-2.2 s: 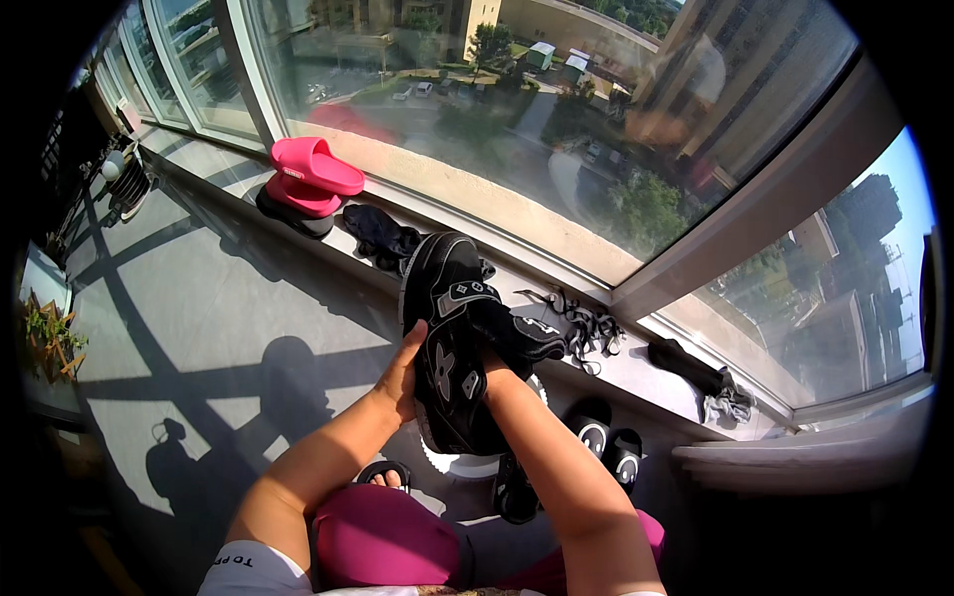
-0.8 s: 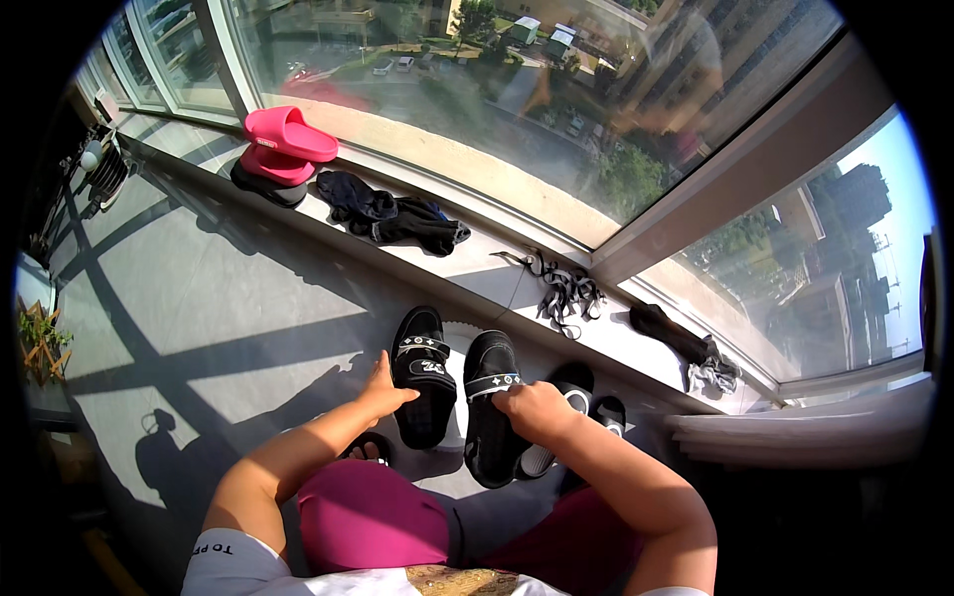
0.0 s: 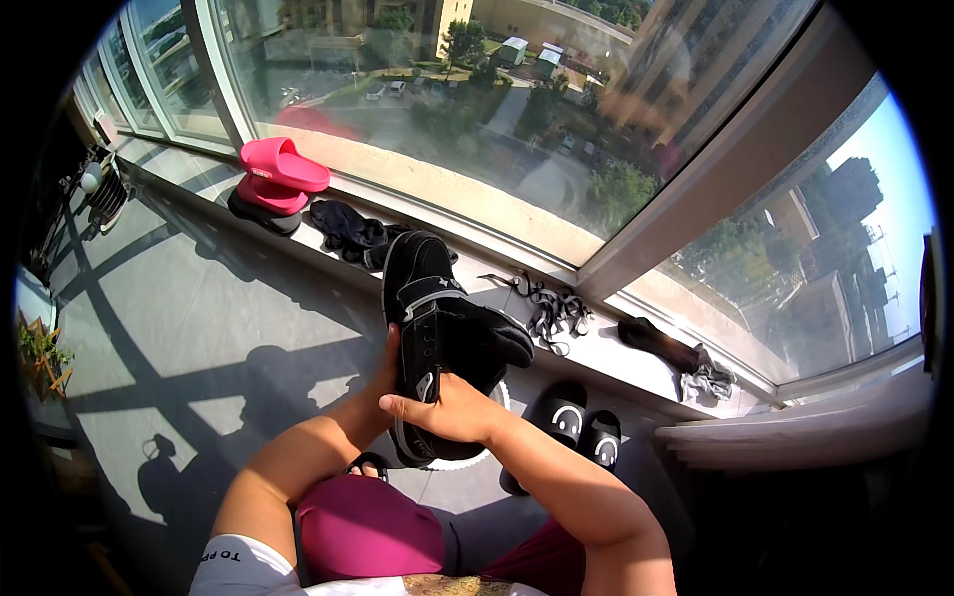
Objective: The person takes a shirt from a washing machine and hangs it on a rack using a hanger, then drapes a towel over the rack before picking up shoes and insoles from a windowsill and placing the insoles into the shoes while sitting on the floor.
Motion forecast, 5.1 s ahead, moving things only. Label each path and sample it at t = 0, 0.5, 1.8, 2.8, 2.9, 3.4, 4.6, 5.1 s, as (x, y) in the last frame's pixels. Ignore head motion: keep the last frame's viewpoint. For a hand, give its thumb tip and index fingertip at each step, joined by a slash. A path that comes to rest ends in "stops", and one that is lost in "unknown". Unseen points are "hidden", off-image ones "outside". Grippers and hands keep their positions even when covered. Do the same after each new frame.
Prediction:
black sneaker with patterned strap: (435, 343) (431, 306) (499, 347) (481, 414) stops
bundle of black and white shoelaces: (552, 311) (552, 311) (620, 362) (479, 447) (476, 448) (465, 452) stops
bunch of black socks: (352, 232) (352, 232) (352, 232) (352, 232) (352, 232) (352, 232) (372, 218) (325, 224)
left hand: (387, 319)/(440, 322) (377, 295)/(443, 304) (452, 350)/(496, 368) (461, 447)/(456, 462) (456, 452)/(443, 462) (419, 472)/(418, 454) (320, 255)/(328, 244) (343, 260)/(370, 266)
right hand: (383, 404)/(406, 402) (423, 381)/(469, 396) (612, 373)/(612, 349) (470, 464)/(488, 463) (470, 462)/(486, 461) (475, 452)/(480, 446) (443, 291)/(451, 292) (412, 299)/(396, 313)

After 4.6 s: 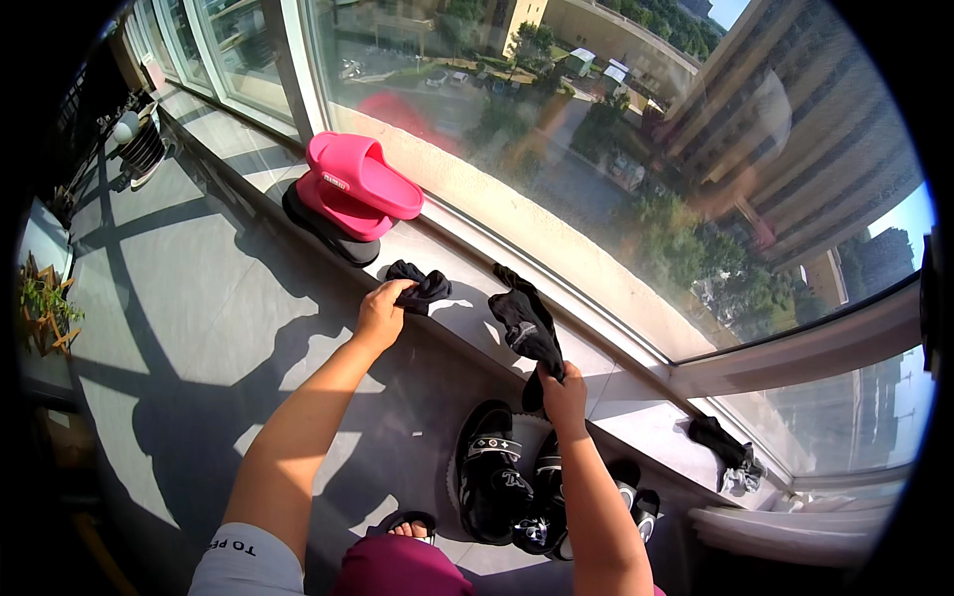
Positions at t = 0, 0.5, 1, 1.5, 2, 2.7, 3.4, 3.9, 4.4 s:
bunch of black socks: (522, 325) (493, 361) (481, 383) (494, 372) (483, 331) (479, 341) (516, 401) (614, 386) (688, 497)
pair of pink slippers: (358, 185) (358, 185) (358, 185) (358, 185) (358, 185) (397, 304) (489, 344) (579, 336) (726, 463)
pair of dark grey insoles: (328, 232) (328, 232) (328, 232) (328, 232) (328, 232) (328, 232) (328, 232) (310, 230) (562, 502)
left hand: (401, 298)/(413, 287) (443, 329)/(474, 340) (453, 352)/(474, 347) (487, 374)/(499, 351) (393, 192)/(405, 234) (406, 358)/(394, 346) (445, 421)/(448, 402) (323, 255)/(304, 261) (496, 543)/(502, 510)
right hand: (539, 368)/(545, 368) (525, 397)/(499, 404) (536, 403)/(509, 413) (480, 405)/(479, 387) (465, 352)/(467, 351) (447, 372)/(462, 349) (479, 412)/(480, 380) (559, 405)/(568, 371) (672, 486)/(676, 463)

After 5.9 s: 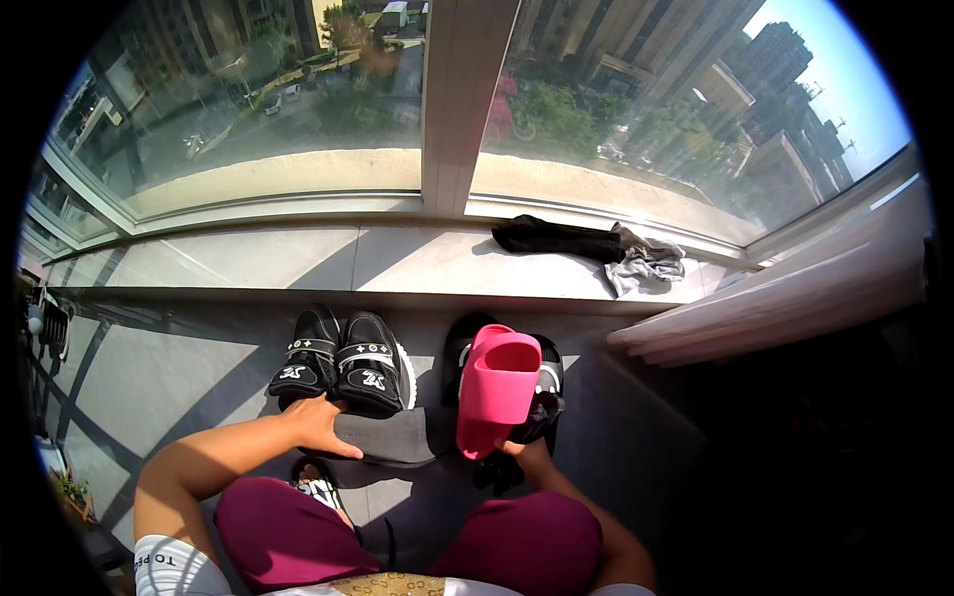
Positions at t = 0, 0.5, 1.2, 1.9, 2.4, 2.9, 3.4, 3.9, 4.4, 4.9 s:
black sneaker with patterned strap: (307, 364) (297, 369) (228, 358) (284, 258) (504, 374) hidden hidden hidden hidden hidden
black sneaker with patterned strap: (371, 365) (361, 362) (291, 356) (386, 248) (623, 348) hidden hidden hidden hidden hidden
bunch of black socks: (529, 435) (516, 414) (470, 403) (629, 319) (808, 451) hidden hidden hidden hidden hidden
pair of pink slippers: (498, 387) (484, 367) (425, 334) (374, 456) stops
pair of dark grey insoles: (380, 435) (370, 428) (319, 438) (460, 344) (770, 435) hidden hidden hidden hidden hidden
left hand: (360, 458)/(354, 406) (353, 457)/(338, 425) (289, 461)/(287, 406) (384, 414)/(378, 320) (714, 573)/(602, 498) unknown
right hand: (500, 441)/(505, 417) (493, 418)/(495, 387) (444, 389)/(441, 367) (630, 320)/(600, 327) (805, 449)/(773, 426) unknown

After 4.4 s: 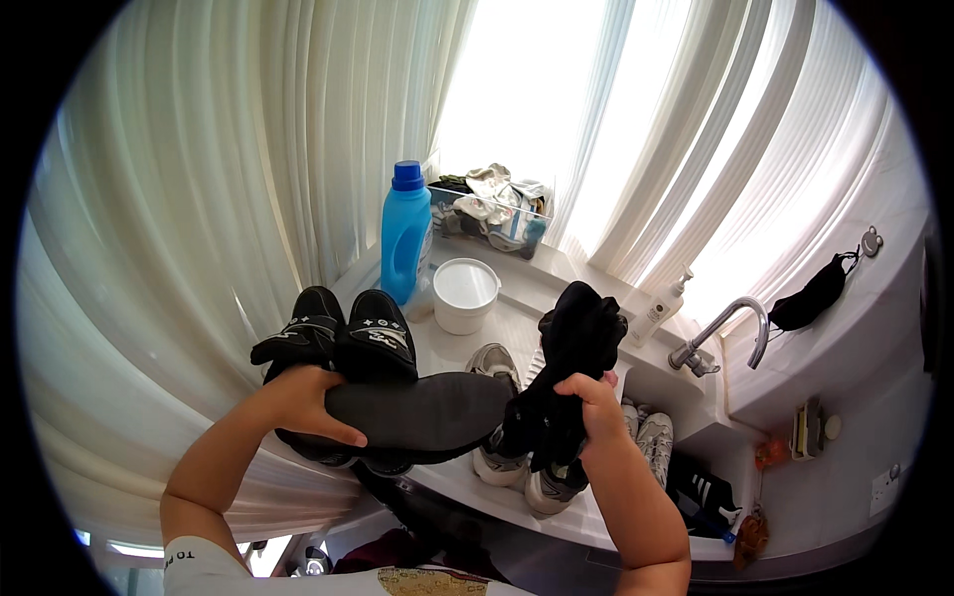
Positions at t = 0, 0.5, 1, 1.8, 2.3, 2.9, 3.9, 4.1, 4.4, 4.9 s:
black sneaker with patterned strap: (306, 355) (316, 366) (314, 392) stops
black sneaker with patterned strap: (377, 358) (381, 389) (378, 450) stops
bunch of black socks: (566, 372) (514, 380) (503, 386) (430, 362) (470, 372) (499, 386) (448, 367) (445, 368) (480, 387) (472, 364)
pair of dark grey insoles: (417, 414) (388, 436) (347, 390) (308, 403) stops
left hand: (358, 444)/(340, 400) (338, 442)/(337, 404) (302, 404)/(297, 370) (423, 355)/(433, 340) (468, 361)/(470, 338) (446, 354)/(458, 358) (457, 373)/(464, 351) (449, 372)/(461, 350) (447, 379)/(454, 352) (431, 349)/(431, 336)
right hand: (563, 385)/(550, 355) (513, 400)/(500, 378) (496, 403)/(486, 382) (423, 391)/(423, 361) (493, 386)/(507, 359) (556, 367)/(545, 354) (512, 379)/(509, 365) (538, 368)/(532, 356) (505, 398)/(504, 377) (576, 344)/(581, 332)

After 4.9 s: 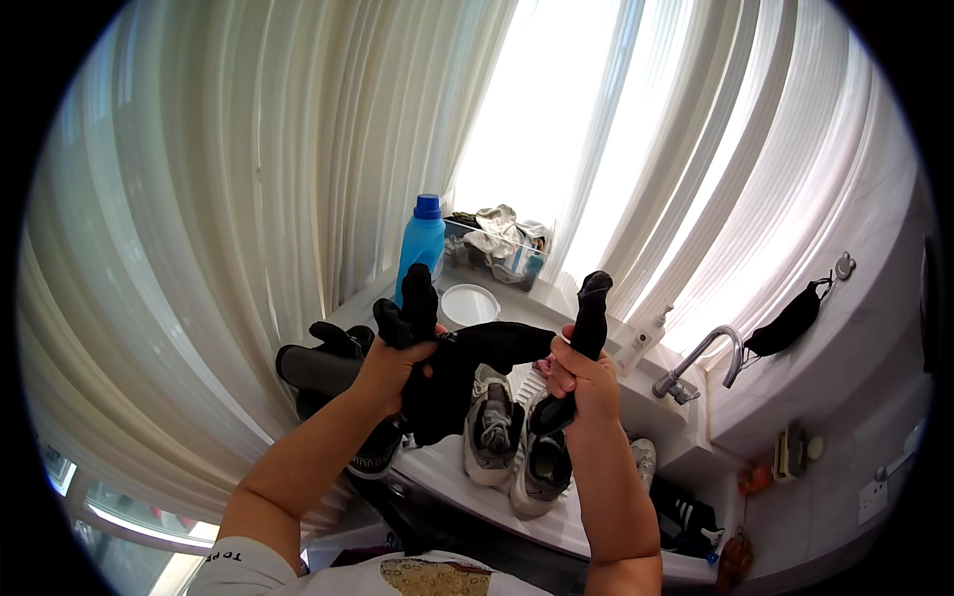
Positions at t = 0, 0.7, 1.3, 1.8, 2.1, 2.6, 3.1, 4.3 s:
bunch of black socks: (470, 355) (453, 364) (438, 359) (491, 357) (494, 353) (480, 363) (494, 365) (528, 241)
left hand: (436, 342)/(438, 333) (423, 329)/(431, 337) (418, 322)/(436, 325) (434, 322)/(469, 323) (441, 348)/(468, 321) (429, 303)/(483, 323) (459, 331)/(486, 350) (428, 378)/(427, 342)
right hand: (554, 340)/(559, 333) (508, 384)/(505, 390) (559, 345)/(525, 349) (506, 375)/(495, 351) (514, 374)/(501, 346) (488, 372)/(479, 344) (504, 365)/(467, 371) (528, 247)/(519, 253)

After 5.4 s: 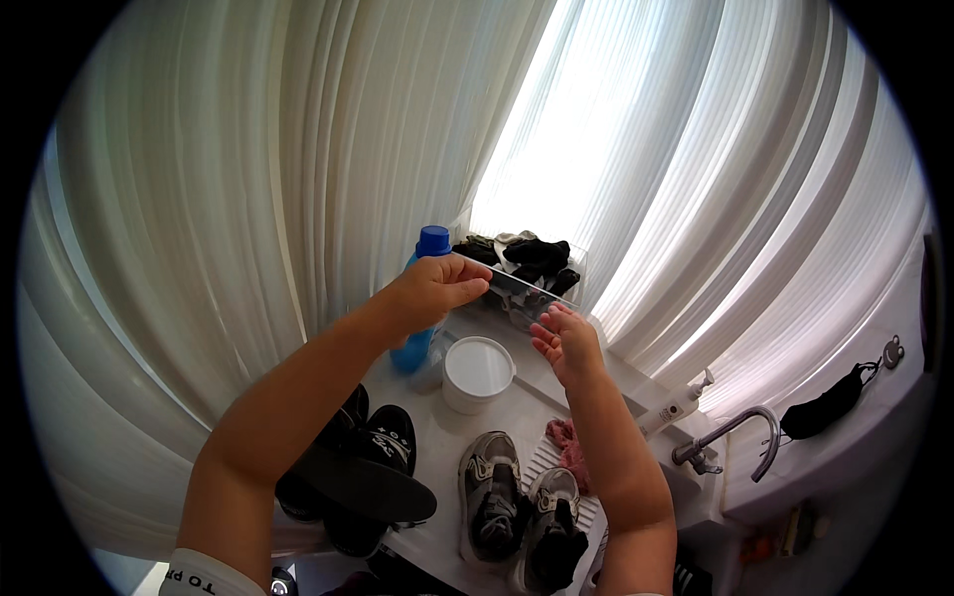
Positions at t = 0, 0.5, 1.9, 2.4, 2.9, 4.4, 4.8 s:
black sneaker with patterned strap: (320, 454) (320, 454) (304, 447) (518, 594) outside hidden hidden
black sneaker with patterned strap: (373, 477) (373, 477) (373, 477) (496, 521) outside hidden hidden
pair of dark grey insoles: (361, 484) (324, 478) (338, 449) outside outside hidden hidden
left hand: (484, 284)/(487, 279) (291, 465)/(286, 456) (335, 481)/(325, 464) outside outside unknown
right hand: (554, 305)/(551, 303) (379, 496)/(392, 444) (377, 520)/(395, 508) outside unknown

